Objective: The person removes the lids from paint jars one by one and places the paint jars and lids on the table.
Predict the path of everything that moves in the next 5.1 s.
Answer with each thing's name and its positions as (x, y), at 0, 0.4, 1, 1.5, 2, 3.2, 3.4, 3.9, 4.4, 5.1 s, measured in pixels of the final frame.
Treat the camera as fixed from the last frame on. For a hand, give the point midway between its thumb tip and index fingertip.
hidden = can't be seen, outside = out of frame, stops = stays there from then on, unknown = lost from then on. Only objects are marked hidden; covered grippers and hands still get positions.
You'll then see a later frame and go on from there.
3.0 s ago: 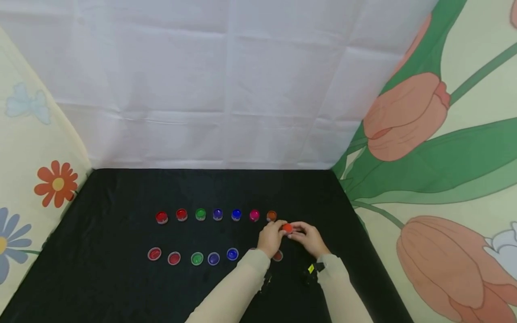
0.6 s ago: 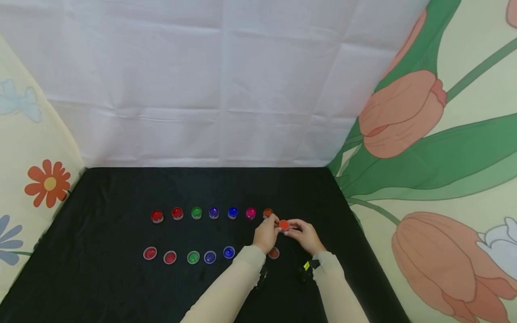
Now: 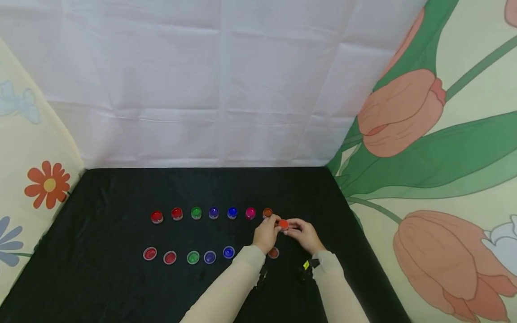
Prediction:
orange paint jar: (284, 226) (283, 227) (284, 226) (284, 226) (284, 226) (284, 225) (284, 225) (285, 225) (287, 218) (289, 211)
clear lid with orange paint: (284, 223) (283, 224) (283, 223) (284, 223) (283, 224) (283, 223) (283, 223) (281, 224) (288, 236) (296, 252)
left hand: (292, 225) (294, 223) (293, 223) (292, 225) (294, 224) (295, 222) (297, 222) (296, 223) (301, 239) (305, 253)
right hand: (296, 228) (296, 228) (296, 228) (297, 228) (296, 228) (296, 228) (296, 228) (296, 227) (299, 221) (301, 214)

